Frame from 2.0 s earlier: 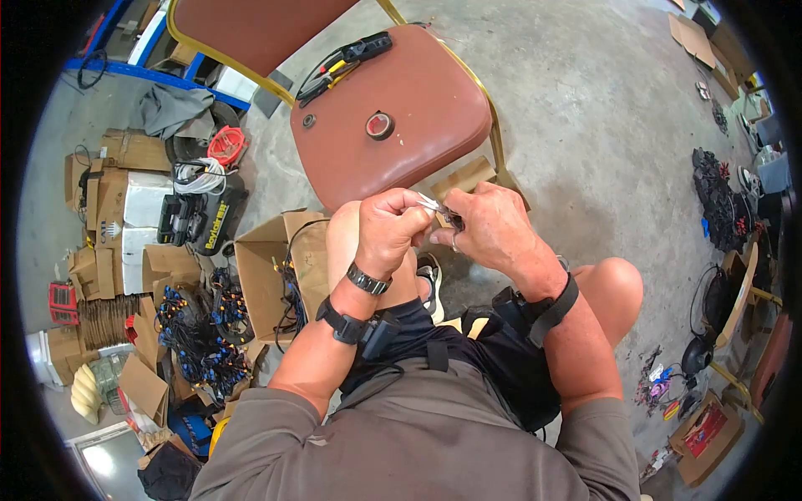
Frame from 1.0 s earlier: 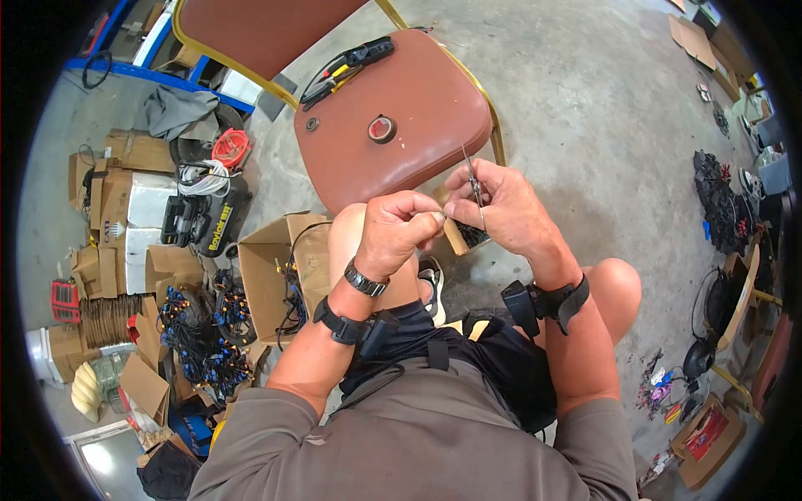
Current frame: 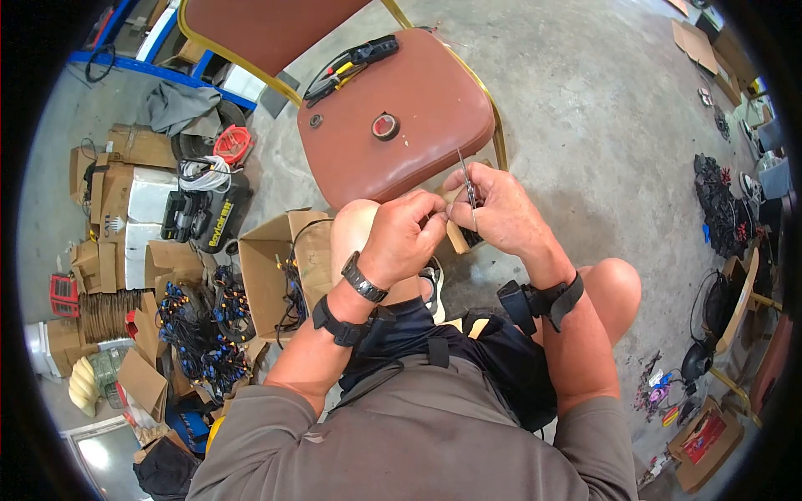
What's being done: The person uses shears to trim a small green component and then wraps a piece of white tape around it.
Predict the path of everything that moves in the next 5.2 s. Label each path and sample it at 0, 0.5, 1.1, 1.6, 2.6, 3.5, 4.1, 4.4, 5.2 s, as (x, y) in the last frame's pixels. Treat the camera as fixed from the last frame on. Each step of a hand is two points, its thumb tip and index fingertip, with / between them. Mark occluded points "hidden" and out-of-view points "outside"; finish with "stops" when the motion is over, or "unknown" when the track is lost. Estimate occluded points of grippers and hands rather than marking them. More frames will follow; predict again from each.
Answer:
small metal shears: (470, 190) (472, 187) (451, 212) (452, 212) (450, 205) (448, 214) (451, 213) (452, 218) (451, 211)
small green component: (446, 210) (446, 202) (431, 202) (435, 203) (432, 199) (429, 208) (430, 203) stops
left hand: (441, 214)/(442, 213) (437, 209)/(439, 206) (430, 202)/(433, 198) (432, 204)/(437, 202) (425, 198)/(432, 197) (427, 212)/(432, 211) (425, 205)/(431, 205) (426, 206)/(430, 205) (428, 200)/(432, 197)
right hand: (455, 208)/(453, 194) (458, 198)/(452, 192) (447, 235)/(456, 214) (448, 232)/(455, 212) (447, 220)/(461, 210) (446, 235)/(456, 212) (445, 233)/(462, 218) (440, 241)/(455, 236) (441, 230)/(459, 222)

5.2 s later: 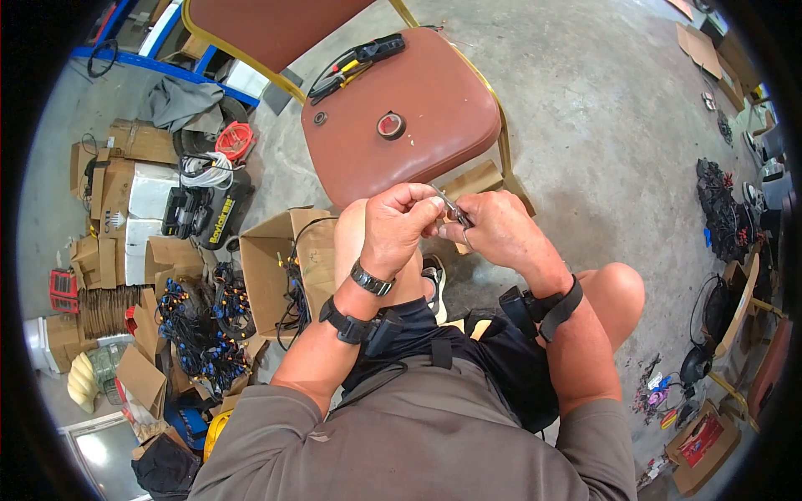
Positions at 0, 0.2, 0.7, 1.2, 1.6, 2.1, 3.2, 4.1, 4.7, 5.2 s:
small metal shears: (457, 213) (456, 213) (458, 210) (457, 211) (456, 209) (462, 210) (456, 221) (452, 244) (450, 244) (454, 255)
small green component: (442, 202) (440, 200) (440, 202) (437, 202) (435, 200) (438, 196) (441, 206) (433, 226) (431, 230) (434, 239)
left hand: (435, 201)/(439, 198) (432, 200)/(436, 196) (437, 202)/(440, 198) (435, 204)/(436, 200) (431, 201)/(434, 199) (431, 196)/(435, 198) (432, 205)/(434, 188) (428, 230)/(429, 221) (426, 235)/(431, 221) (428, 246)/(432, 232)
right hand: (447, 232)/(465, 223) (447, 231)/(466, 223) (458, 223)/(467, 206) (458, 225)/(468, 210) (456, 227)/(471, 211) (451, 229)/(471, 217) (440, 245)/(454, 241) (434, 279)/(441, 271) (434, 280)/(441, 275) (440, 291)/(441, 280)

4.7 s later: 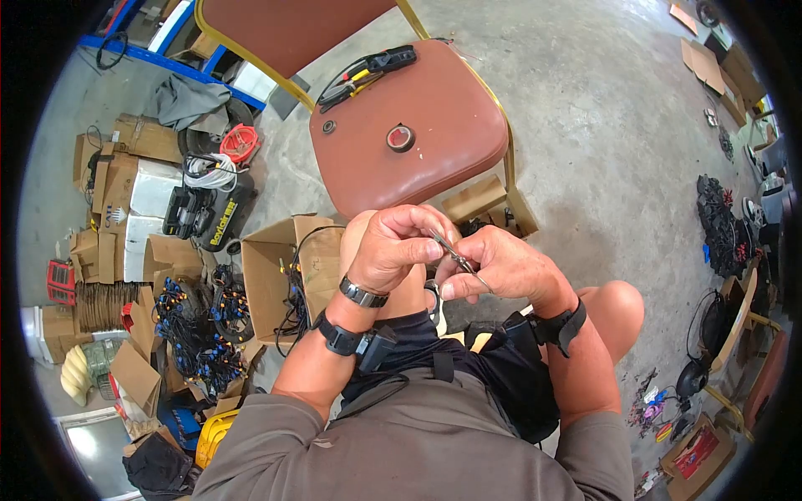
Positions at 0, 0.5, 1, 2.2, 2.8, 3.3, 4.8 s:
small metal shears: (459, 259) (462, 270) (461, 275) (459, 276) (462, 273) (461, 272) (458, 246)
small green component: (442, 245) (445, 255) (445, 261) (443, 263) (445, 261) (445, 261) (441, 238)
left hand: (438, 251)/(442, 237) (439, 262)/(443, 248) (440, 270)/(440, 257) (439, 273)/(439, 257) (441, 271)/(441, 254) (442, 270)/(441, 255) (435, 241)/(440, 238)
right hand: (443, 295)/(449, 289) (448, 306)/(449, 295) (448, 318)/(449, 304) (447, 318)/(450, 298) (450, 316)/(455, 299) (449, 308)/(469, 280) (447, 267)/(473, 245)

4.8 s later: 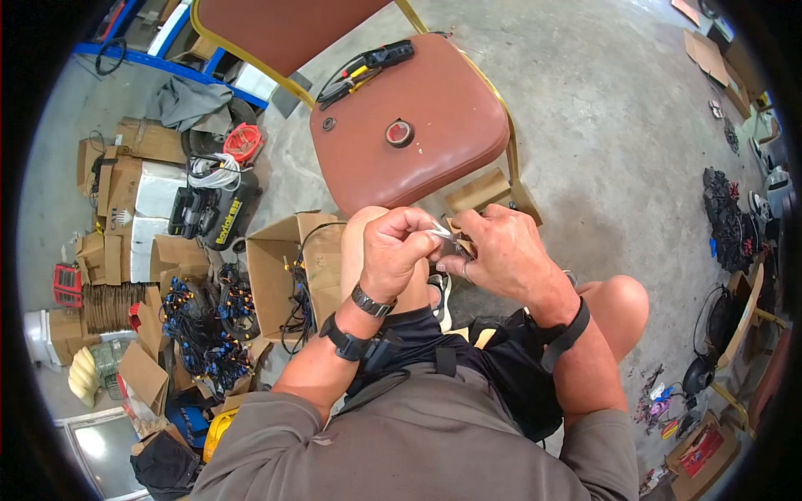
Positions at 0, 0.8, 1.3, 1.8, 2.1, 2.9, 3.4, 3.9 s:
small metal shears: (456, 242) (456, 240) (459, 233) (452, 236) (448, 239) (499, 204) (459, 254) hidden
left hand: (433, 237)/(438, 234) (439, 236)/(440, 231) (439, 225)/(441, 228) (437, 227)/(436, 231) (432, 223)/(431, 228) (456, 218)/(455, 211) (447, 242)/(453, 239) (424, 304)/(427, 300)
right hand: (445, 263)/(472, 241) (457, 255)/(474, 236) (467, 245)/(479, 229) (462, 253)/(473, 228) (456, 252)/(467, 227) (484, 224)/(505, 206) (447, 276)/(456, 240) (430, 324)/(430, 292)

